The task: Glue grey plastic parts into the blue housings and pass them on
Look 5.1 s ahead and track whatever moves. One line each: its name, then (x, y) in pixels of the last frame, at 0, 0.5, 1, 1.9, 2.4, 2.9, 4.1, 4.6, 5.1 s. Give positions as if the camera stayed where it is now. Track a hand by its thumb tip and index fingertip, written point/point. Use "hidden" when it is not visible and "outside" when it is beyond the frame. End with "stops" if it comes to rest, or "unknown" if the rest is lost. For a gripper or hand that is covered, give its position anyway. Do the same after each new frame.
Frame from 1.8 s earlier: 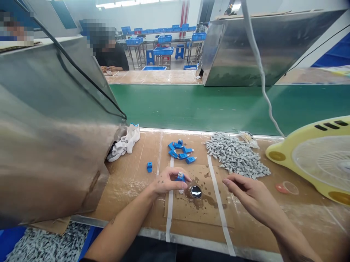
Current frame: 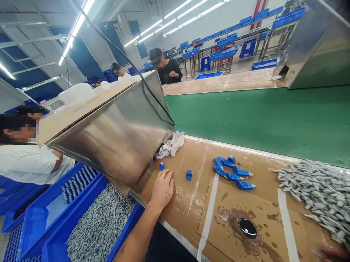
blue plastic housing: (162, 167) (155, 160) (155, 158) (155, 158) (155, 158) (155, 158) hidden hidden hidden
blue plastic housing: (189, 175) (189, 175) (189, 173) (229, 196) (230, 200) (225, 197) hidden hidden (201, 165)
small grey plastic part: hidden hidden hidden (283, 241) (261, 233) (255, 234) hidden hidden hidden
left hand: (170, 179)/(173, 173) (170, 169)/(162, 161) (190, 177)/(189, 172) (236, 202)/(236, 203) (238, 208)/(240, 209) (232, 194)/(235, 200) unknown

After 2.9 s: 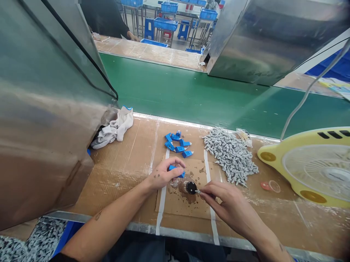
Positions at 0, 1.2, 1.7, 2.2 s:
blue plastic housing: (177, 172) hidden hidden (154, 145)

